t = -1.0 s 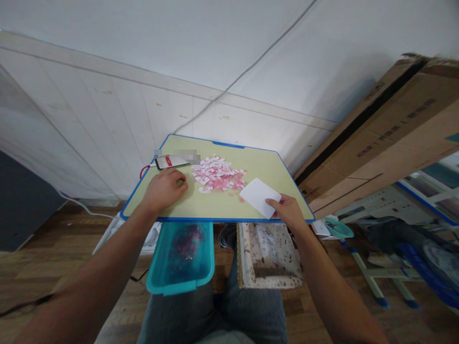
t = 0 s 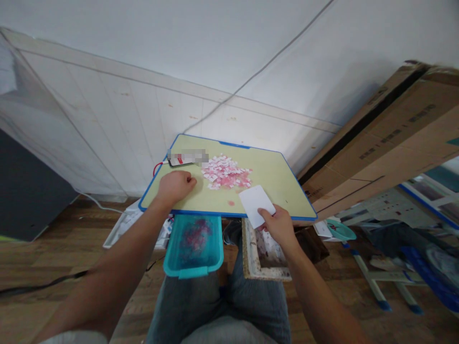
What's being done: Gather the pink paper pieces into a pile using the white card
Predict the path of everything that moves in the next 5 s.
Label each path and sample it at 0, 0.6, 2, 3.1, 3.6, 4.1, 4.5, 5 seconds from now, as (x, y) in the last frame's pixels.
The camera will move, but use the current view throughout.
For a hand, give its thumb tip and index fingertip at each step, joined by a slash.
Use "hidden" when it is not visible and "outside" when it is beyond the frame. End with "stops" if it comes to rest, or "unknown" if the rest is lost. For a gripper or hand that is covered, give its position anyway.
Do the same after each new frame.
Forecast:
white card: (257, 205) (230, 208) (251, 199) (239, 198) (239, 200) (235, 206) (232, 208) (228, 196)
right hand: (260, 210)/(260, 213) (233, 211)/(234, 214) (256, 202)/(257, 202) (243, 200)/(245, 200) (243, 204)/(245, 204) (238, 209)/(241, 211) (236, 211)/(239, 213) (234, 200)/(233, 195)

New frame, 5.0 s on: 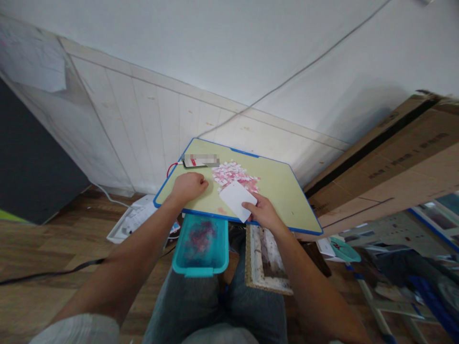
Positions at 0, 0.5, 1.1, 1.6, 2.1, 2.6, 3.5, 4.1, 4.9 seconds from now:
white card: (237, 201) (234, 202) (240, 209) (243, 215) (238, 212) (230, 203) (250, 213) (272, 168) (277, 181)
left hand: (206, 181)/(200, 186) (206, 181)/(199, 186) (206, 182)/(200, 186) (206, 182)/(200, 186) (206, 182)/(200, 186) (206, 182)/(200, 186) (207, 182)/(200, 187) (220, 162)/(213, 169) (223, 172)/(213, 176)
right hand: (243, 204)/(242, 200) (243, 206)/(240, 200) (246, 213)/(246, 212) (252, 217)/(251, 217) (248, 214)/(246, 211) (238, 204)/(235, 199) (260, 214)/(258, 211) (279, 168)/(277, 167) (280, 179)/(277, 180)

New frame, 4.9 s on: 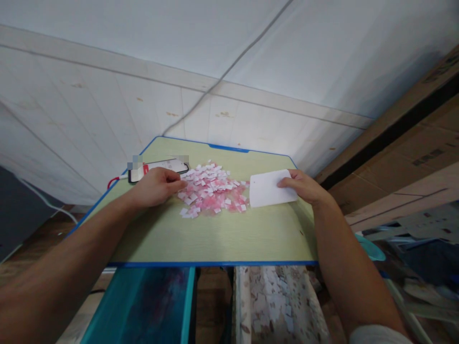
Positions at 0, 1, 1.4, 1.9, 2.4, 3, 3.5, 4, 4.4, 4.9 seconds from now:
white card: (273, 188) (279, 200) (284, 203) (290, 212) (308, 244) (274, 230) (280, 258) (273, 237) (263, 242) (260, 235)
right hand: (277, 186)/(273, 186) (285, 196)/(280, 196) (291, 201)/(285, 200) (303, 216)/(297, 215) (315, 241)/(309, 236) (287, 239)/(283, 233) (283, 266)/(287, 265) (273, 245)/(279, 246) (271, 246)/(276, 249) (264, 241)/(270, 242)

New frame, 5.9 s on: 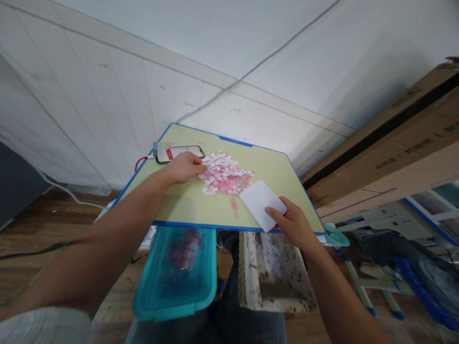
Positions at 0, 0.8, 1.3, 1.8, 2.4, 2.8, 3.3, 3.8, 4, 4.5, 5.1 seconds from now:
white card: (263, 204) (264, 212) (242, 216) (226, 220) (230, 214) (223, 206) (216, 230) (267, 206) (269, 204) (271, 202) (261, 207)
left hand: (205, 170)/(195, 175) (205, 170)/(195, 174) (204, 169)/(196, 174) (203, 167)/(195, 173) (203, 167)/(195, 172) (204, 168)/(195, 172) (203, 168)/(194, 172) (203, 168)/(195, 173) (204, 168)/(195, 173) (192, 180)/(191, 182) (171, 184)/(170, 178)
right hand: (269, 209)/(271, 213) (268, 215)/(272, 220) (244, 219)/(247, 220) (231, 223)/(233, 224) (237, 217)/(237, 211) (230, 210)/(230, 204) (226, 234)/(224, 228) (273, 208)/(271, 200) (277, 205)/(273, 199) (279, 204)/(274, 200) (267, 213)/(264, 214)

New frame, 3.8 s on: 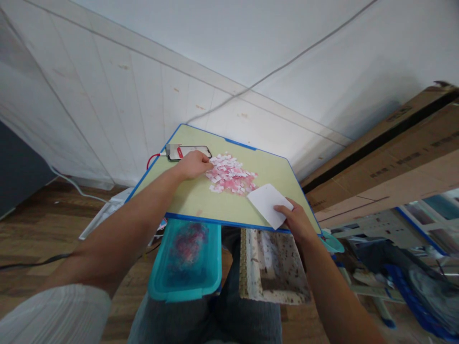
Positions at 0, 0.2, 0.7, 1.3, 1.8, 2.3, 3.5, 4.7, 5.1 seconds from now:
white card: (270, 205) (271, 204) (272, 202) (264, 206) (263, 205) (261, 208) (264, 207) (270, 200) (275, 204)
left hand: (211, 167)/(204, 171) (212, 168)/(203, 172) (202, 178)/(200, 179) (182, 180)/(181, 174) stops
right hand: (275, 207)/(273, 201) (278, 205)/(275, 199) (281, 204)/(276, 201) (269, 211)/(266, 213) (268, 210)/(265, 211) (267, 214)/(263, 211) (272, 213)/(269, 212) (277, 203)/(274, 201) (282, 203)/(280, 202)

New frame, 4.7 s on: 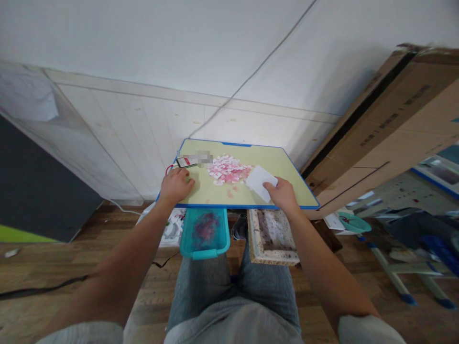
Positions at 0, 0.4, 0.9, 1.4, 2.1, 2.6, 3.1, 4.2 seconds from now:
white card: (262, 183) (267, 186) (275, 188) (284, 192) (289, 194) (296, 198) (289, 196) (281, 197)
right hand: (267, 184)/(266, 184) (271, 183)/(272, 183) (279, 186)/(279, 187) (290, 190)/(290, 192) (293, 195)/(291, 193) (301, 197)/(299, 197) (291, 195)/(293, 195) (283, 200)/(285, 200)

